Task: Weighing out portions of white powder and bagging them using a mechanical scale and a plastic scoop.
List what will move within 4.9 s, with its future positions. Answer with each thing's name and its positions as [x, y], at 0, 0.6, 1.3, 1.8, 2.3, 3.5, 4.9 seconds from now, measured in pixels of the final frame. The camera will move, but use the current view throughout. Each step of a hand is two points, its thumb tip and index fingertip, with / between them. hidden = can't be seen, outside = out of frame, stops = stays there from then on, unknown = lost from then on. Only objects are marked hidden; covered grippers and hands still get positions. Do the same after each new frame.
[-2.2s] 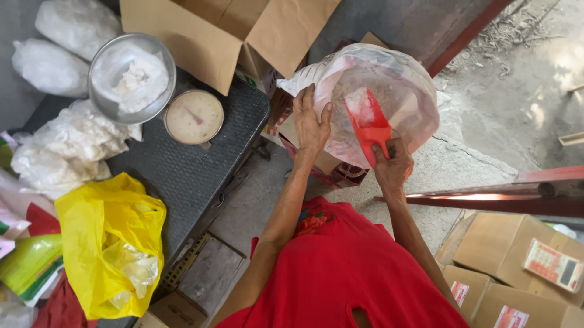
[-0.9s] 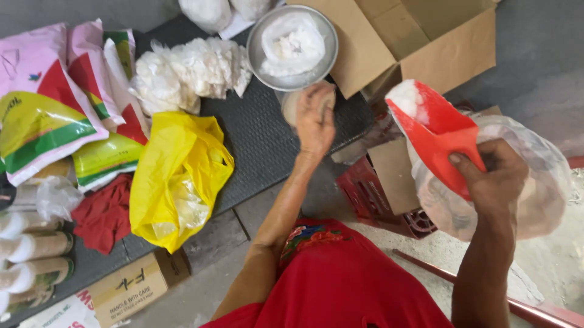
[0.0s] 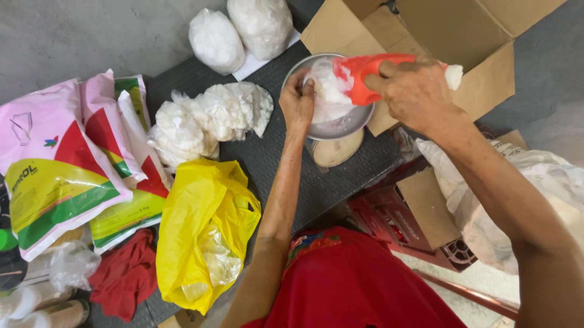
red plastic scoop: [376, 77] [367, 71] [473, 132] [579, 240] [580, 224] [540, 223] [552, 235]
large white sack with plastic liner: [511, 200] [511, 200] [511, 200] [511, 200] [531, 205] [504, 216] [508, 219]
small clear bag of white powder: [327, 91] [325, 91] [326, 78] stops
left hand: [311, 79]/[309, 68] [307, 74]/[305, 62] [320, 85]/[307, 68] [513, 172]/[505, 148] [534, 199]/[526, 165] [487, 161]/[487, 164] [481, 156]/[472, 156]
right hand: [388, 85]/[375, 80] [389, 78]/[371, 73] [501, 153]/[510, 149] [576, 268]/outside [559, 229]/[567, 222] [521, 228]/[526, 224] [541, 244]/[557, 247]

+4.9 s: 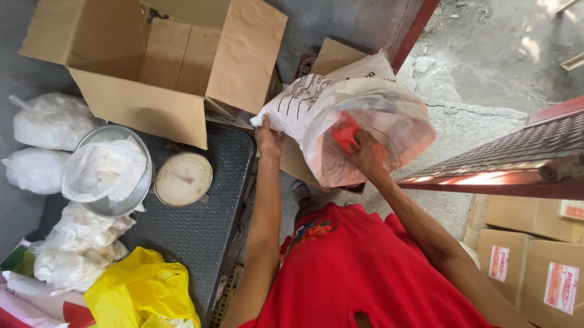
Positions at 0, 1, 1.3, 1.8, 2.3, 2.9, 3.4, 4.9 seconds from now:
red plastic scoop: [346, 133] [353, 129] [338, 133] [233, 154] [120, 167] [66, 182] [63, 180] [325, 151]
large white sack with plastic liner: [356, 120] [335, 105] [328, 97] stops
small clear bag of white powder: [106, 169] [106, 169] [106, 169] [106, 169] [112, 175] [115, 173] [113, 172] [119, 188]
left hand: [265, 116]/[268, 116] [287, 109]/[279, 92] [257, 125]/[247, 114] [154, 201]/[146, 196] [59, 206]/[42, 212] [58, 191]/[56, 182] [58, 189]/[55, 179] [250, 170]/[247, 169]
right hand: [345, 146]/[357, 138] [367, 146]/[375, 139] [357, 150]/[363, 142] [255, 163]/[253, 153] [127, 170]/[120, 156] [62, 194]/[56, 194] [60, 188]/[52, 188] [339, 152]/[345, 148]

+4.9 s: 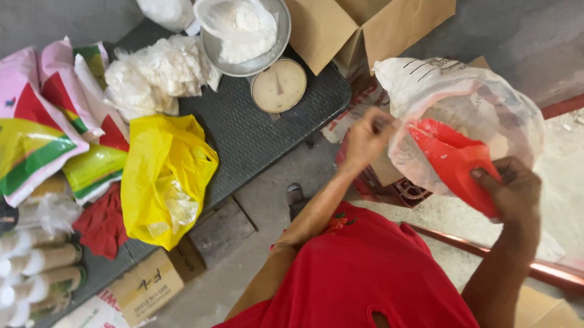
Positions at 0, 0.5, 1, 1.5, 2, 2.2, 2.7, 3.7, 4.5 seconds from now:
red plastic scoop: [454, 162] [451, 141] [465, 121] [448, 140] stops
large white sack with plastic liner: [464, 123] [469, 136] [458, 135] stops
small clear bag of white powder: [241, 27] [241, 27] [241, 27] [241, 27] [241, 27] [261, 43] [270, 34] [269, 53] [279, 56]
left hand: [399, 124]/[392, 121] [431, 158]/[433, 152] [463, 144]/[467, 138] [378, 150]/[385, 138] [235, 72]/[224, 62] [236, 39]/[226, 39] [238, 15]/[240, 13] [284, 9]/outside [274, 94]/[224, 58]
right hand: [476, 172]/[484, 173] [461, 153]/[467, 144] [470, 142]/[466, 138] [422, 135]/[422, 128] [301, 46]/[309, 23] [283, 31]/[296, 6] outside [270, 75]/[259, 33] [282, 98]/[272, 92]

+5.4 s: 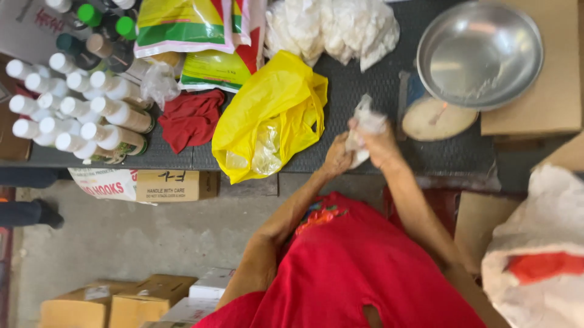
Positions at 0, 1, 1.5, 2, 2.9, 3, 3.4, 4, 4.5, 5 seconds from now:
small clear bag of white powder: [362, 135] [338, 142] [327, 130] [348, 149] [332, 129] [334, 128] [337, 131] [327, 130] [327, 130] [333, 135]
left hand: [354, 145]/[364, 136] [337, 139]/[339, 134] [326, 122]/[328, 118] [339, 128]/[341, 123] [331, 130]/[334, 126] [332, 129]/[335, 128] [333, 134]/[335, 130] [327, 135]/[332, 133] stops
right hand: [353, 123]/[356, 119] [346, 130]/[346, 137] [339, 134]/[337, 142] [352, 110]/[346, 114] [335, 136]/[336, 131] [332, 135]/[335, 130] [336, 134]/[338, 128] [334, 134]/[337, 131] [334, 131]/[334, 129] [337, 130]/[337, 127]

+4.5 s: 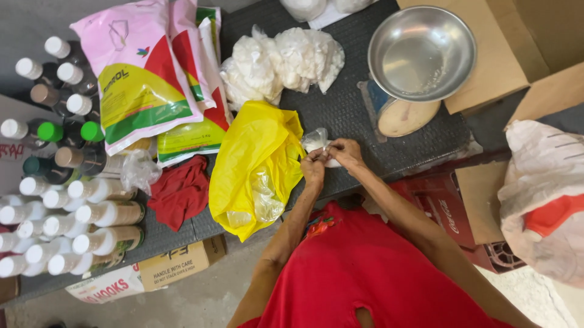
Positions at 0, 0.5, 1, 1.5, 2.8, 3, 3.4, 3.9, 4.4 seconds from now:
red plastic scoop: [553, 215] [553, 215] [553, 215] [553, 215] [553, 215] [553, 215] [553, 215] [580, 221] outside
large white sack with plastic liner: [544, 202] [544, 202] [544, 202] [544, 202] [544, 202] [544, 202] [544, 202] outside [569, 220]
small clear bag of white powder: [318, 149] [325, 152] [323, 144] [330, 146] hidden hidden hidden hidden hidden
left hand: [325, 151]/[326, 148] [322, 154]/[324, 149] [322, 156]/[321, 140] [323, 145]/[315, 133] [350, 113]/[352, 96] [366, 138]/[371, 123] [428, 170]/[434, 157] outside outside
right hand: [327, 148]/[326, 147] [331, 147]/[329, 145] [325, 160]/[335, 126] [330, 136]/[333, 132] [352, 138]/[351, 129] [376, 162]/[374, 154] [506, 235]/[509, 229] [542, 227]/[574, 234] [563, 258]/[568, 263]

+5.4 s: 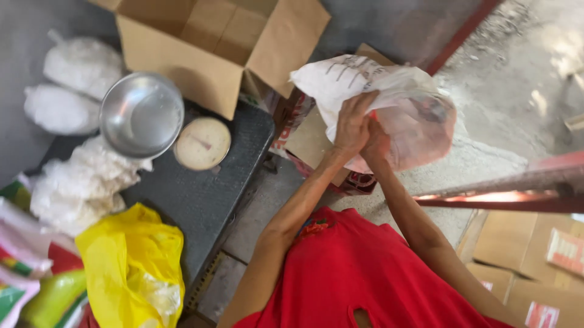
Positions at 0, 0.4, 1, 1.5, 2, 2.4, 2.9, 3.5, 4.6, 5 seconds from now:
red plastic scoop: [372, 116] [352, 122] [341, 135] [324, 155] stops
large white sack with plastic liner: [383, 109] [376, 96] [365, 92] stops
yellow plastic bag: [132, 268] [132, 268] [132, 268] [132, 268] [132, 268] [132, 268] [135, 272] [139, 274] [116, 295] [138, 310]
bunch of clear plastic bags: [161, 296] [161, 296] [161, 296] [161, 296] [146, 296] [120, 310] [144, 274] [146, 275] [143, 277] hidden
crumpled translucent plastic bag: outside outside outside outside outside outside outside outside [119, 305] hidden
left hand: [363, 117]/[375, 92] [326, 126]/[309, 106] [311, 156]/[311, 148] [176, 288]/[153, 288] [150, 308]/[127, 314] [108, 323]/[113, 321] [145, 275]/[142, 280] outside [136, 290]/[116, 288] [148, 296]/[122, 305]
right hand: [374, 135]/[380, 132] [353, 140]/[356, 127] [328, 167]/[328, 172] [226, 234]/[216, 222] [155, 277]/[136, 272] [141, 260]/[124, 252] [138, 285]/[128, 284] [144, 277]/[136, 271] [104, 268]/[88, 259] [155, 304]/[135, 306]

